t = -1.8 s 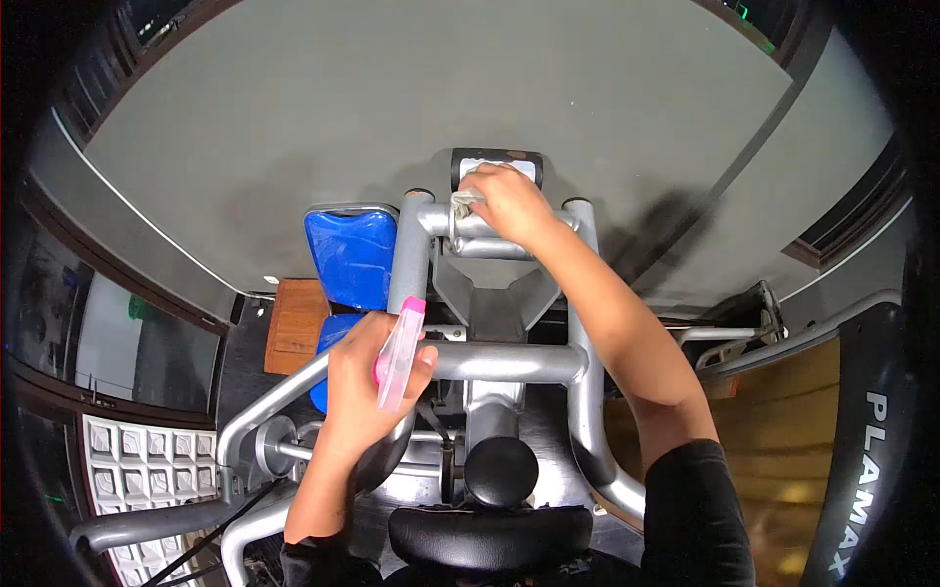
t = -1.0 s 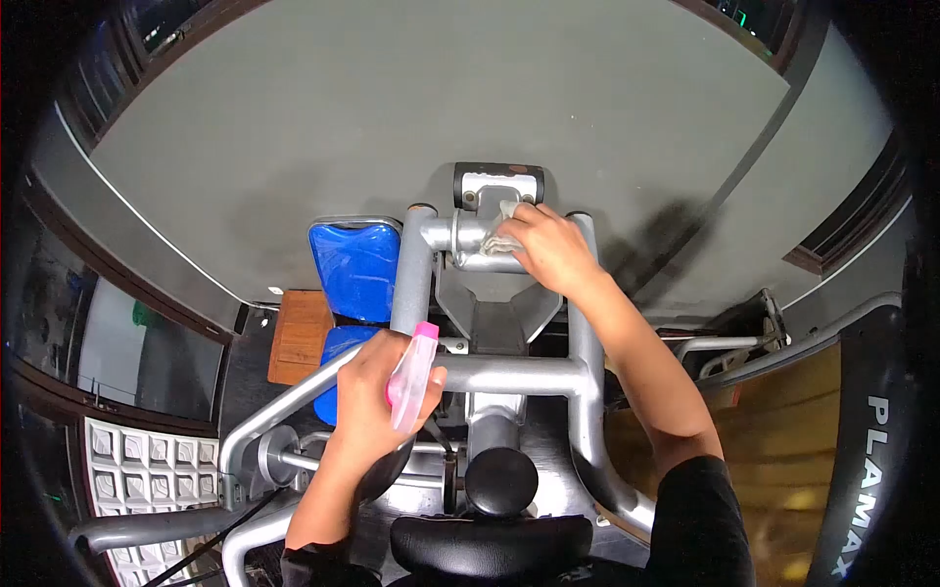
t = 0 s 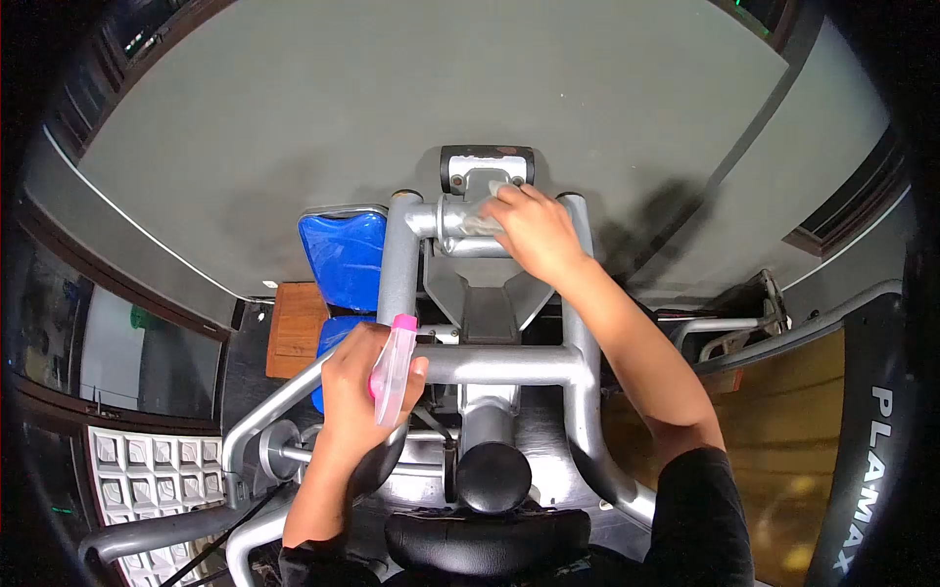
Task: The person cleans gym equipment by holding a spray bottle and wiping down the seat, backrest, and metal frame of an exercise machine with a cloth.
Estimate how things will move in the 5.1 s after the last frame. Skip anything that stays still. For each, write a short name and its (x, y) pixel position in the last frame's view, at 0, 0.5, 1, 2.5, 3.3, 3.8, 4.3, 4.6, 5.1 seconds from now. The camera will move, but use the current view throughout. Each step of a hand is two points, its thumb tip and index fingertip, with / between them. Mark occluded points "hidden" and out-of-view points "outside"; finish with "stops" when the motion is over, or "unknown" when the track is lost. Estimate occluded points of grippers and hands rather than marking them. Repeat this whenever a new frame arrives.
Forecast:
clear spray bottle with pink nozzle: (389, 379) (388, 376) (383, 377) (371, 371) (376, 374) (380, 374) (384, 375) stops
grey-white cleaning cloth: (483, 216) (469, 207) (480, 216) (444, 206) (423, 217) (427, 220) (433, 218) (426, 187) (433, 205)
left hand: (423, 362)/(400, 350) (420, 360)/(399, 350) (410, 362)/(396, 345) (405, 357)/(383, 343) (406, 357)/(385, 343) (406, 359)/(387, 344) (410, 360)/(393, 341) stops
right hand: (506, 232)/(491, 211) (491, 223)/(481, 215) (494, 242)/(488, 235) (464, 217)/(451, 198) (448, 250)/(433, 240) (449, 263)/(433, 249) (447, 268)/(440, 261) (450, 231)/(426, 217) (456, 233)/(433, 223)

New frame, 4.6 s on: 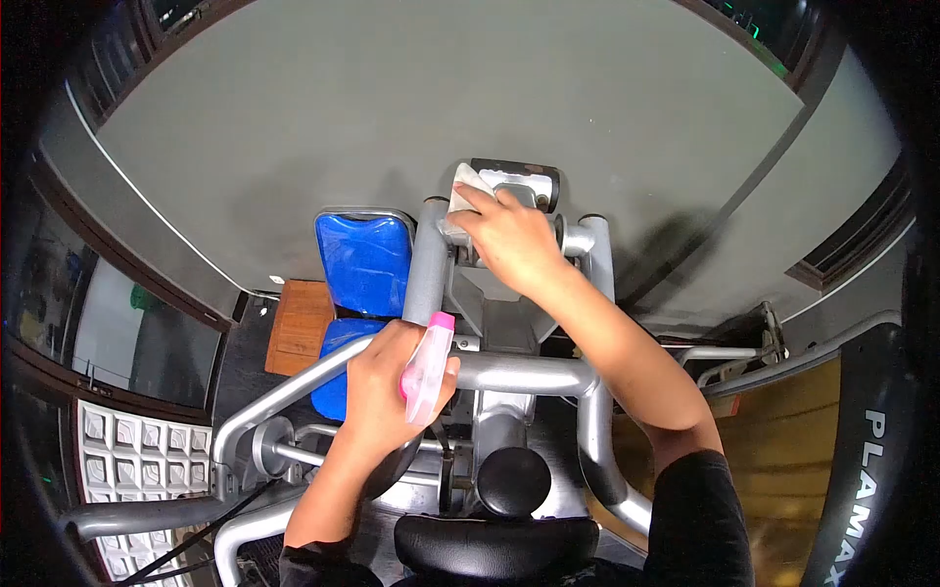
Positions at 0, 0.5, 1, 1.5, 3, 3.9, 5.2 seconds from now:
clear spray bottle with pink nozzle: (423, 377) (425, 375) (428, 375) (425, 358) (448, 246) (432, 237) (461, 273)
grey-white cleaning cloth: (466, 195) (472, 213) (525, 212) (563, 217) (597, 198) (548, 171) (495, 192)
left hand: (453, 364)/(437, 343) (453, 362)/(435, 349) (454, 363)/(437, 347) (454, 350)/(435, 340) (513, 221)/(504, 216) (487, 208)/(464, 216) (488, 256)/(479, 251)
right hand: (485, 240)/(463, 224) (491, 243)/(470, 231) (540, 236)/(524, 216) (580, 234)/(571, 212) (602, 193)/(597, 177) (556, 172)/(554, 158) (512, 196)/(508, 187)

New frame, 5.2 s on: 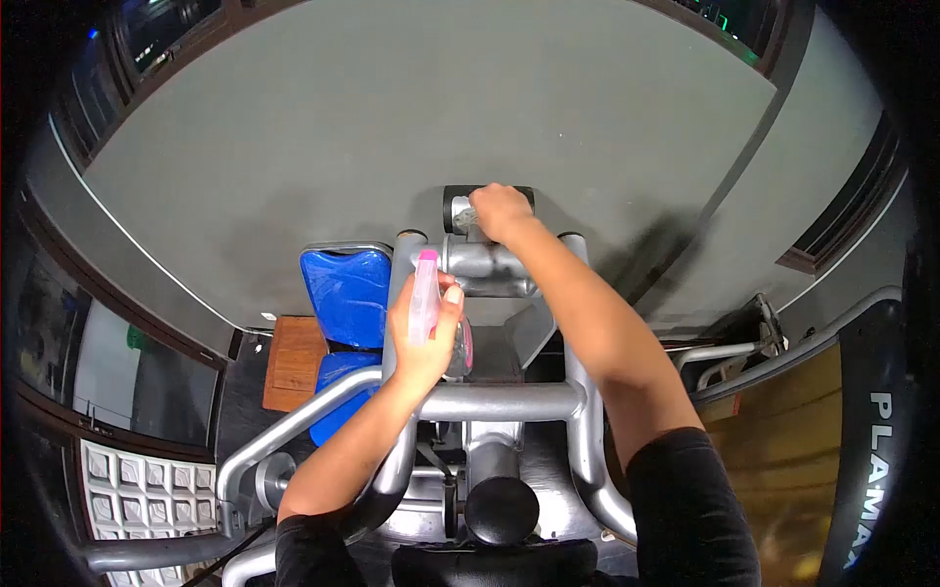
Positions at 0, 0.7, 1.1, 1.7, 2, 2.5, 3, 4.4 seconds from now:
grey-white cleaning cloth: (468, 219) (469, 216) (470, 211) (498, 209) (509, 192) (453, 201) (552, 222) (473, 237)
left hand: (457, 290)/(449, 285) (447, 289)/(441, 282) (455, 293)/(447, 287) (456, 294)/(447, 287) (457, 293)/(446, 287) (458, 294)/(448, 288) (458, 296)/(449, 290) (453, 309)/(448, 291)
right hand: (486, 221)/(481, 213) (489, 216)/(483, 207) (488, 210)/(483, 204) (503, 203)/(501, 195) (524, 194)/(521, 188) (474, 215)/(450, 205) (560, 219)/(560, 222) (492, 237)/(486, 234)

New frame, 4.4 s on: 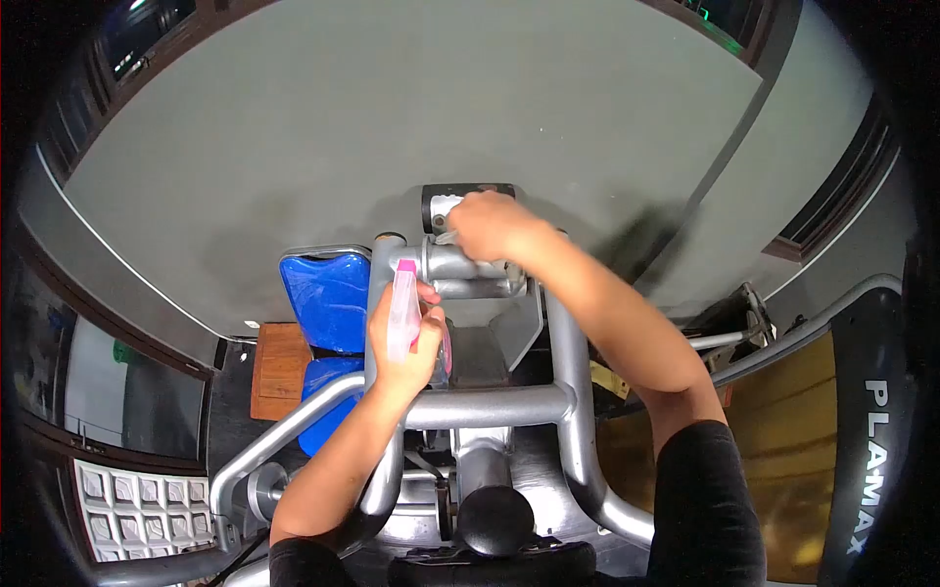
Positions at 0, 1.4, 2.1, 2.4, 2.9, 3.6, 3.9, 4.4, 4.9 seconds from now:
clear spray bottle with pink nozzle: (410, 320) (508, 341) (395, 405) (385, 404) (377, 406) (385, 361) (384, 388) (393, 387) (395, 388)
grey-white cleaning cloth: (452, 238) (615, 257) (571, 227) (543, 291) (536, 285) (522, 290) (541, 295) (509, 245) (441, 296)
left hand: (434, 315)/(428, 297) (510, 352)/(501, 336) (433, 404)/(422, 382) (424, 396)/(410, 379) (426, 400)/(402, 371) (429, 372)/(419, 333) (425, 397)/(407, 365) (433, 397)/(403, 377) (431, 399)/(400, 385)
right hand: (472, 238)/(466, 234) (632, 265)/(617, 236) (580, 253)/(567, 227) (556, 319)/(543, 307) (549, 313)/(535, 301) (541, 305)/(520, 289) (554, 277)/(544, 253) (516, 265)/(506, 243) (460, 333)/(444, 320)

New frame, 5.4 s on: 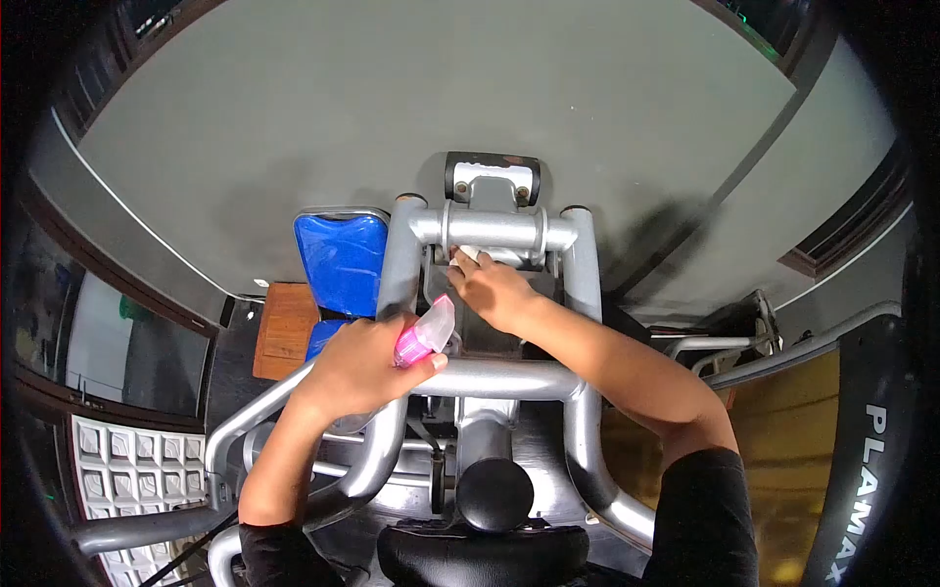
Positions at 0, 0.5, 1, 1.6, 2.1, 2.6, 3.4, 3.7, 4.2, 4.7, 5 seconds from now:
clear spray bottle with pink nozzle: (410, 349) (409, 348) (410, 348) (409, 349) (400, 353) (414, 333) (449, 340) (464, 330) (488, 321) (410, 301) (356, 324)
grey-white cleaning cloth: (464, 257) (467, 255) (516, 256) (459, 257) (480, 223) (494, 219) (508, 219) (521, 206) (551, 197) (535, 217) (474, 270)
left hand: (442, 362)/(412, 342) (444, 363)/(411, 342) (443, 364)/(412, 342) (441, 365)/(411, 341) (443, 368)/(409, 356) (448, 357)/(406, 346) (481, 366)/(443, 349) (495, 350)/(455, 338) (517, 343)/(485, 325) (451, 324)/(430, 297) (400, 326)/(381, 290)
right hand: (471, 290)/(458, 269) (463, 289)/(460, 277) (512, 287)/(511, 285) (467, 298)/(455, 289) (497, 256)/(481, 247) (512, 244)/(497, 232) (524, 234)/(510, 223) (536, 226)/(524, 211) (567, 214)/(555, 191) (535, 222)/(536, 195) (477, 276)/(480, 248)

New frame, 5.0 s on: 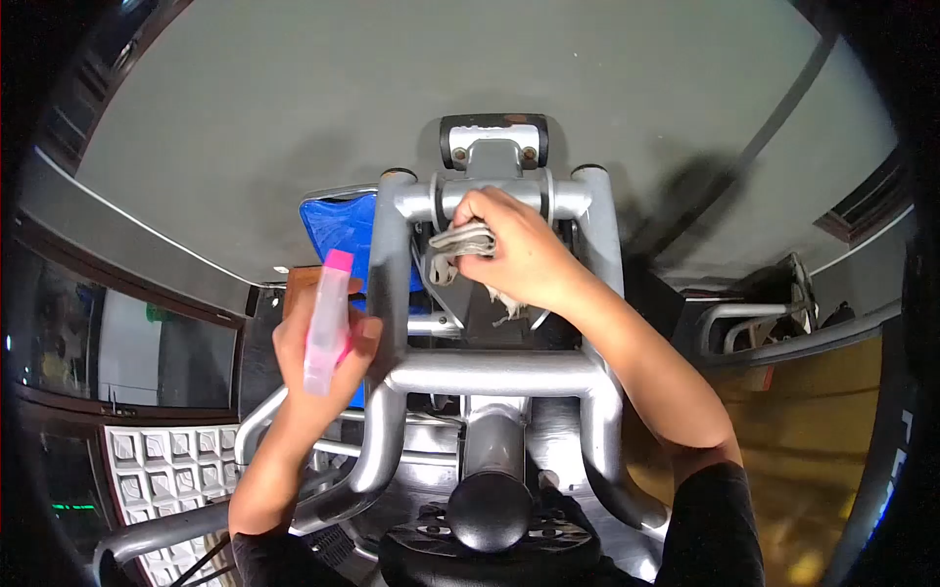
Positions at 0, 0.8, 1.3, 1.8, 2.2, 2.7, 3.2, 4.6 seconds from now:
clear spray bottle with pink nozzle: (327, 330) (346, 334) (344, 374) (359, 361) (368, 364) (368, 371) (373, 374) (380, 376)
grey-white cleaning cloth: (463, 252) (446, 280) (494, 297) (494, 301) (510, 289) (509, 305) (508, 329) (490, 293)
left hand: (376, 327)/(352, 289) (376, 332)/(348, 304) (367, 355)/(335, 332) (374, 356)/(354, 331) (380, 359)/(361, 329) (387, 367)/(364, 337) (387, 372)/(368, 342) (390, 375)/(373, 345)
right hand: (467, 258)/(468, 226) (467, 286)/(460, 272) (477, 284)/(484, 277) (469, 279)/(469, 274) (475, 275)/(477, 269) (462, 255)/(461, 239) (463, 300)/(449, 285) (503, 287)/(497, 285)

